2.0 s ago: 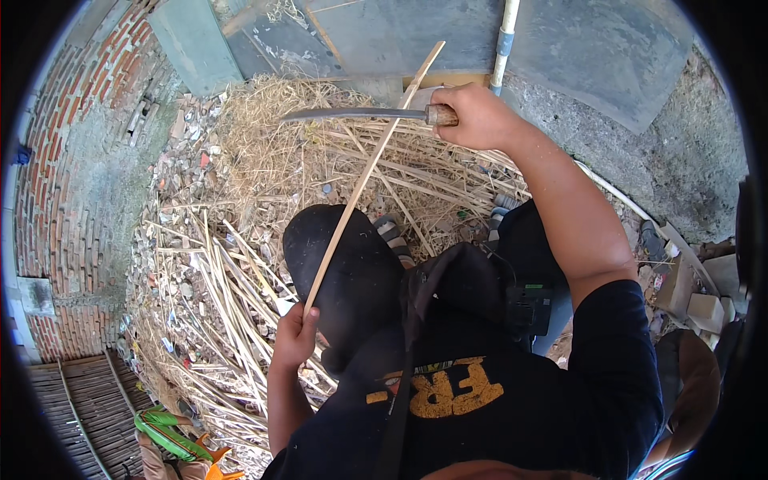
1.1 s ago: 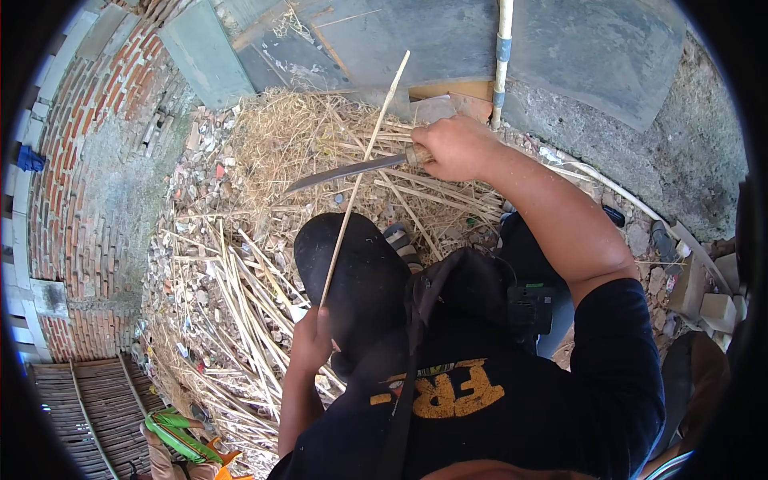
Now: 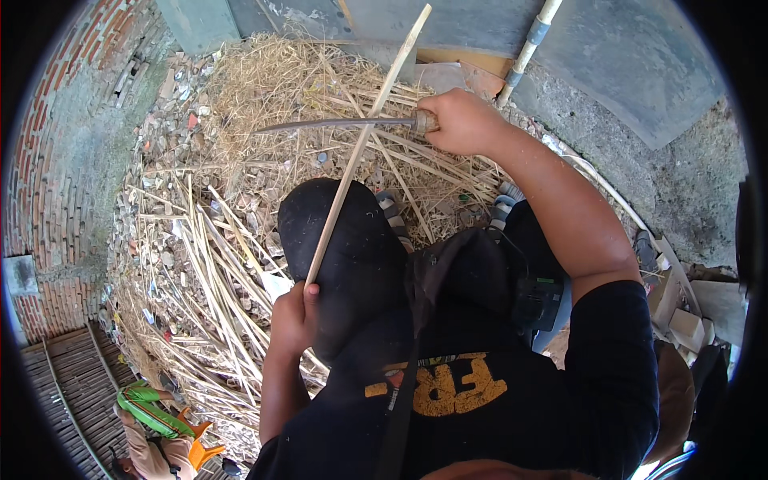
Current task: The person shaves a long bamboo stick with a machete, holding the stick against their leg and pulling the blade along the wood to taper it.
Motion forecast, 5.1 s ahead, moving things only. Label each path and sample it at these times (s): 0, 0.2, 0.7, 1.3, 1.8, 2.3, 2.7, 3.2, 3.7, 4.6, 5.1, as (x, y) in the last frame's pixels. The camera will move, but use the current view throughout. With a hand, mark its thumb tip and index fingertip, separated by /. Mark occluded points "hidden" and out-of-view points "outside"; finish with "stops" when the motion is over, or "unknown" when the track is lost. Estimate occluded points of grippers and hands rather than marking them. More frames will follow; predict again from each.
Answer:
long bamboo stick: (359, 149) (363, 154) (368, 160) (373, 156) (364, 149) (371, 150) (368, 149) (359, 143) (358, 144) (364, 147) (367, 147)
machete with wooden handle: (350, 121) (342, 146) (340, 158) (372, 99) (361, 91) (374, 85) (391, 58) (359, 98) (357, 102) (353, 100) (344, 129)
right hand: (433, 135)/(428, 125) (432, 141)/(426, 131) (428, 145)/(420, 132) (447, 117)/(438, 99) (442, 111)/(437, 99) (450, 107)/(443, 94) (450, 100)/(446, 86) (439, 118)/(432, 110) (439, 120)/(429, 106) (434, 120)/(428, 108) (430, 136)/(424, 125)

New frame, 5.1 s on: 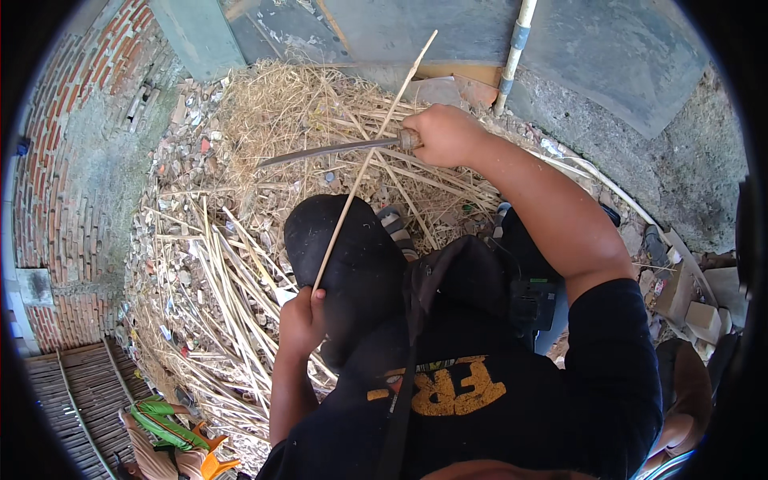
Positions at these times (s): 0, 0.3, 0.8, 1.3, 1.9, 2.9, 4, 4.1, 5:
machete with wooden handle: (343, 148) (342, 152) (360, 133) (352, 120) (340, 169) (351, 126) (368, 92) (347, 127) (397, 66)
right hand: (423, 149)/(417, 139) (421, 151)/(413, 145) (431, 141)/(425, 132) (430, 131)/(425, 122) (422, 146)/(416, 135) (427, 129)/(425, 121) (438, 113)/(434, 101) (427, 133)/(423, 122) (460, 94)/(458, 80)

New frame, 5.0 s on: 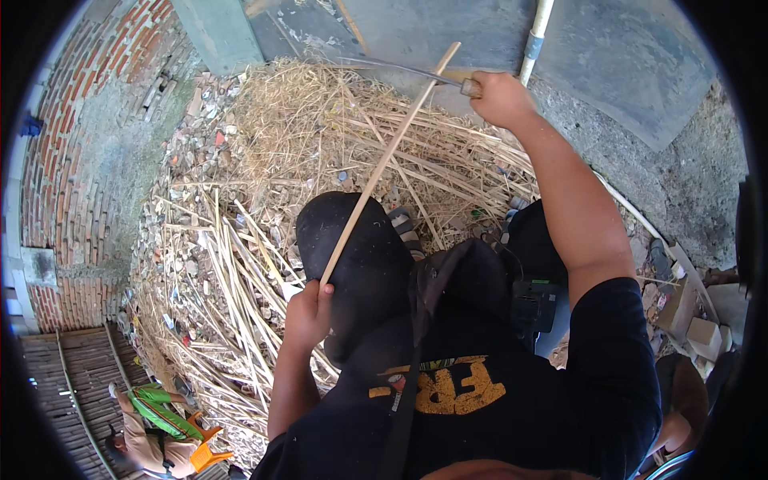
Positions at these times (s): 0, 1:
long bamboo stick: (382, 166) (198, 271)
machete with wooden handle: (415, 71) (483, 45)
left hand: (328, 285)/(320, 300) (228, 336)/(221, 341)
right hand: (475, 101)/(474, 87) (515, 94)/(521, 79)

